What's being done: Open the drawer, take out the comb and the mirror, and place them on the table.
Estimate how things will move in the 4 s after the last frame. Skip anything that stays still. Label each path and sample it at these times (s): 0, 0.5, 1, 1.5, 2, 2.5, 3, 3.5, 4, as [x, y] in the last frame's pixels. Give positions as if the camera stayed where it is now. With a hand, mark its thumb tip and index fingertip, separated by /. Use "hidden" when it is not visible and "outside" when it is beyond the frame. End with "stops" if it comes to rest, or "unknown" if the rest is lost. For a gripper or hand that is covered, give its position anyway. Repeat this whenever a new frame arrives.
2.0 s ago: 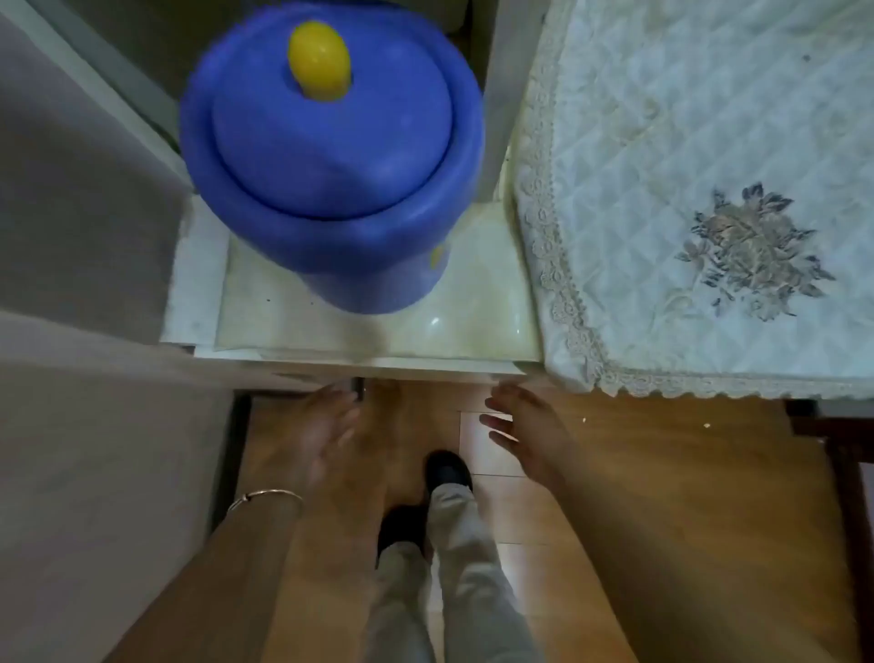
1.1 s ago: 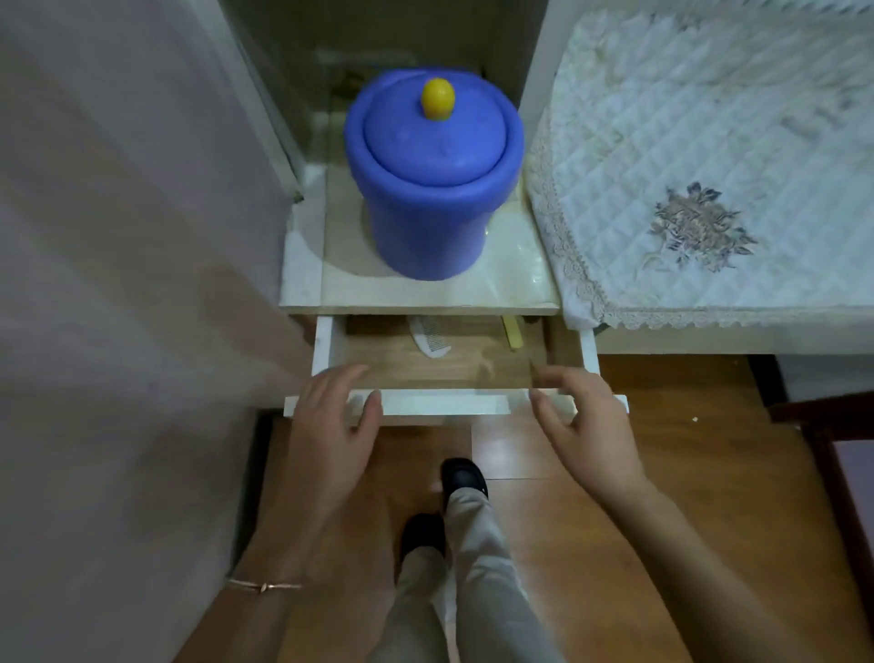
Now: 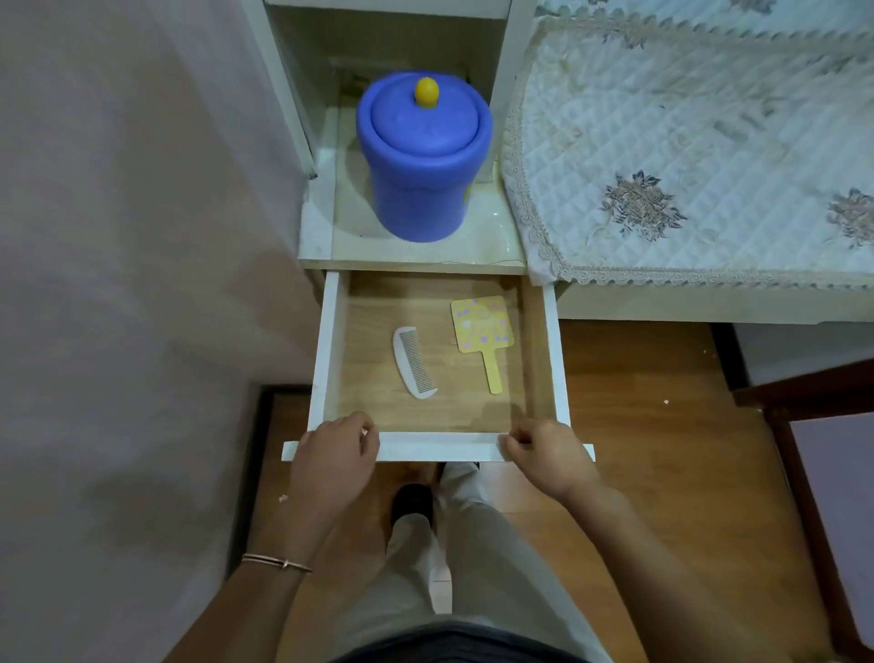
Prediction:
small white drawer with wooden bottom: [440, 372] [431, 412] [431, 412] [431, 412] [431, 412] [431, 412] [433, 380] [438, 376] [416, 340]
white comb: [412, 362] [413, 351] [422, 356] [496, 246] [575, 173] stops
yellow hand mirror: [483, 331] [481, 335] [478, 335] [538, 261] [626, 176] [631, 170] stops
left hand: [371, 422]/[371, 424] [426, 363]/[395, 361] [422, 360]/[411, 355] [492, 250]/[488, 231] [579, 166]/[566, 162] [549, 188]/[545, 191] [354, 447]/[349, 449] [351, 459]/[353, 455] [356, 346]/[355, 294]
right hand: [507, 435]/[522, 460] [488, 355]/[503, 350] [479, 361]/[480, 358] [556, 295]/[565, 292] [640, 187]/[639, 192] [634, 208]/[637, 193] [529, 443]/[538, 442] [504, 457]/[524, 448] [498, 347]/[511, 269]

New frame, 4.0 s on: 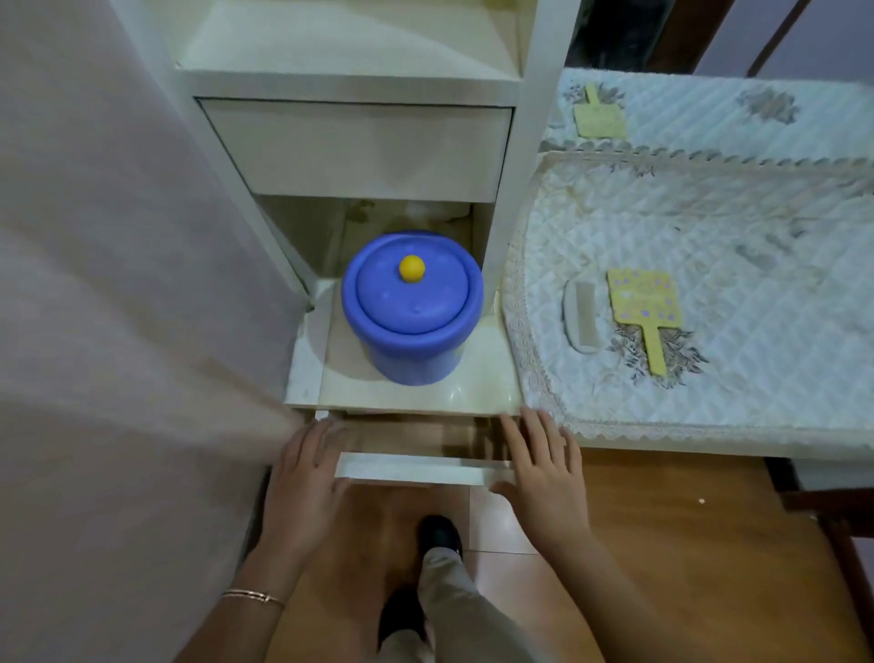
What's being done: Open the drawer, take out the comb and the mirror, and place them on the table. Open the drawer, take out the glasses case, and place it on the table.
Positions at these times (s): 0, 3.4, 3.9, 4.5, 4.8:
small white drawer with wooden bottom: [417, 454] [401, 424] stops
wide white drawer: [710, 448] [710, 448] [720, 449] [757, 486] [860, 512]

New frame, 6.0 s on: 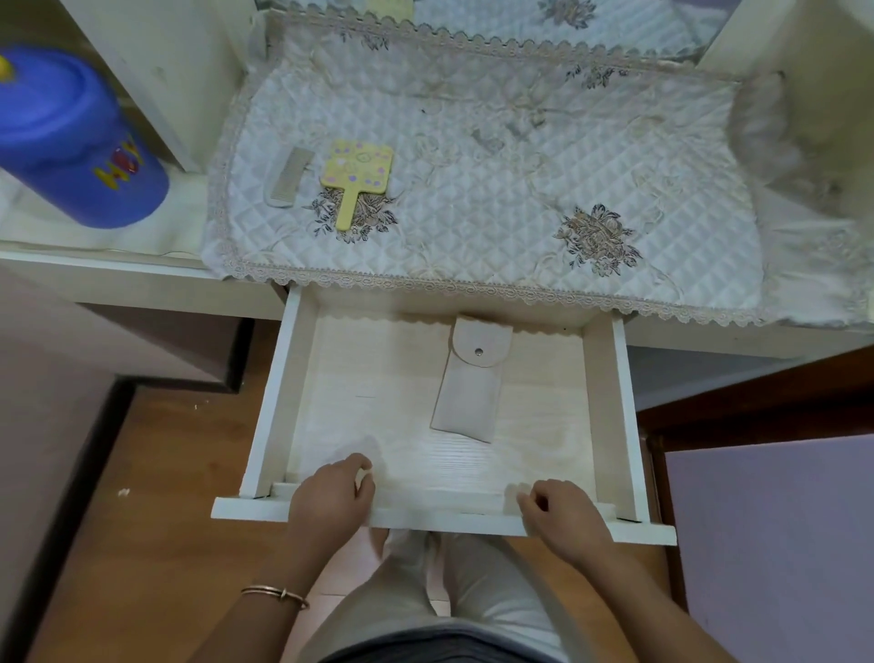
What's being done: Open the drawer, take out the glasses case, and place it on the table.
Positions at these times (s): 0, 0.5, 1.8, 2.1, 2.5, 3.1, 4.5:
wide white drawer: [444, 421] [442, 405] [442, 405] [442, 405] [445, 419] [446, 413] [447, 319]
white glasses case: [472, 379] [472, 371] [454, 186] stops
left hand: [368, 465]/[371, 453] [363, 460]/[362, 444] [339, 458]/[344, 447] [342, 463]/[348, 454] [358, 479]/[363, 486] [373, 502]/[369, 472] [376, 312]/[374, 271]
right hand: [520, 491]/[541, 519] [475, 404]/[503, 402] [442, 227]/[470, 200] [441, 232]/[463, 209] [502, 451]/[500, 445] [503, 518]/[515, 511] [523, 320]/[524, 279]

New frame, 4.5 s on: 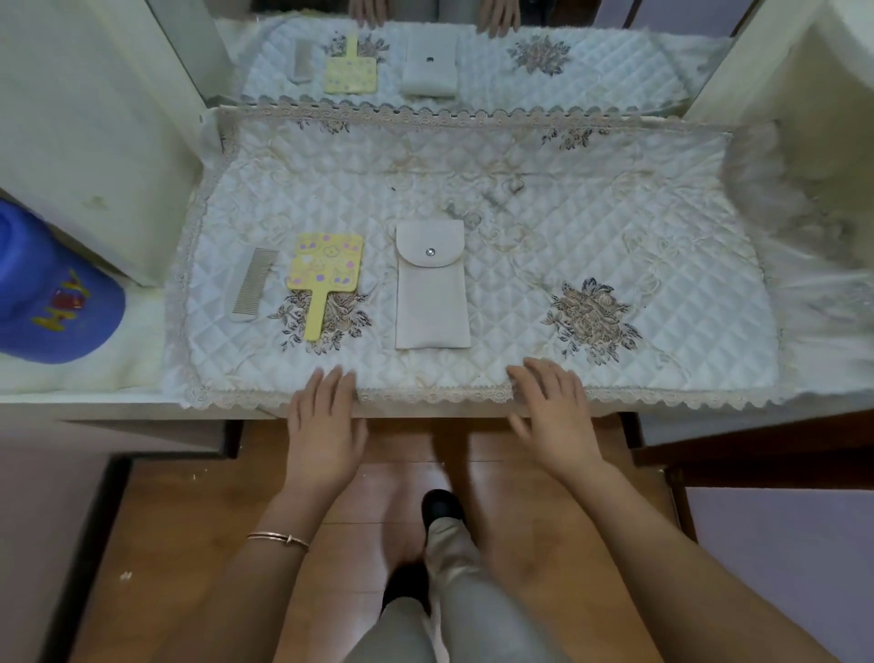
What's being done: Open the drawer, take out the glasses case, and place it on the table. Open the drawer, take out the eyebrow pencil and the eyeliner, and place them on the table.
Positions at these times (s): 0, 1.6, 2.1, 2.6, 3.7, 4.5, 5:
small white drawer with wooden bottom: [743, 407] [743, 407] [743, 407] [743, 407] [748, 431] [816, 462] [835, 511]
left hand: [355, 426]/[349, 380] outside [641, 516]/[659, 528] [670, 588]/[674, 587] [660, 466]/[673, 452] [776, 506]/[718, 487] [774, 572]/[755, 585]
right hand: [517, 420]/[515, 375] outside outside/[866, 662] [873, 557]/[861, 551] [768, 453]/[768, 448] [853, 481]/[840, 484] outside

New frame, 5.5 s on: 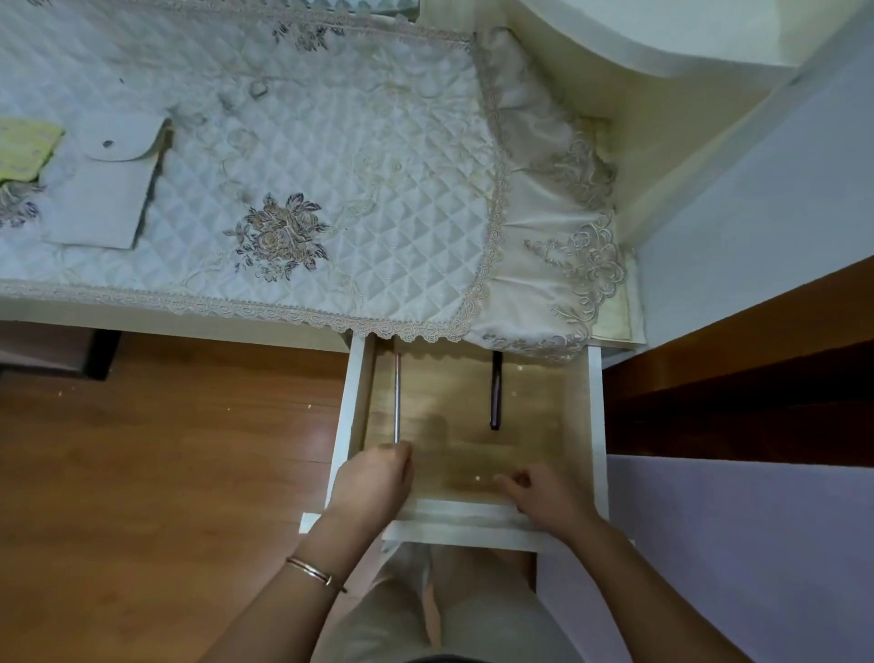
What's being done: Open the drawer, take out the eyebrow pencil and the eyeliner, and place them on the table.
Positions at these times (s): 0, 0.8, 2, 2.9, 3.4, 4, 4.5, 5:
small white drawer with wooden bottom: [472, 444] [472, 444] [472, 444] [473, 414] [473, 365] [473, 361] [499, 321] [499, 321]
thin silver eyebrow pencil: [397, 392] [422, 388] [314, 225] stops
black eyeliner pen: [496, 390] [466, 400] [389, 225] [389, 225] [389, 225] [389, 225] [389, 225] hidden
left hand: [408, 446]/[403, 449] [417, 406]/[412, 409] [365, 388]/[371, 378] [383, 469]/[384, 457] [387, 351]/[391, 303] [384, 351]/[389, 315] outside outside
right hand: [496, 477]/[510, 502] [464, 414]/[463, 404] [469, 355]/[468, 346] [515, 500]/[531, 474] [523, 364]/[546, 310] [532, 360]/[547, 306] [400, 538]/[414, 495] [177, 612]/[188, 598]

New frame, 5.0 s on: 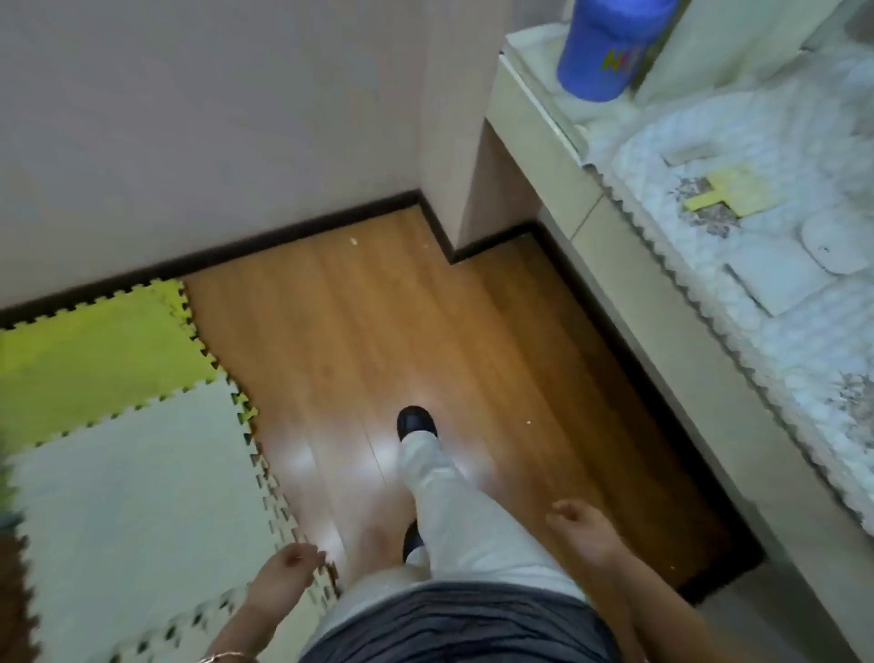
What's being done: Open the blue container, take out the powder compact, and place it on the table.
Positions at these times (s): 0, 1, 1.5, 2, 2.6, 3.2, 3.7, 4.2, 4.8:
blue lid with yellow knob: hidden outside outside outside outside outside [678, 15] [619, 96] [619, 96]
round white powder compact: hidden hidden hidden hidden hidden hidden outside outside [605, 5]
right hand: [547, 520]/[545, 514] [385, 301]/[381, 305] [424, 276]/[417, 275] [492, 223]/[489, 229] [614, 2]/outside outside [679, 20]/[688, 27] outside [598, 2]/outside

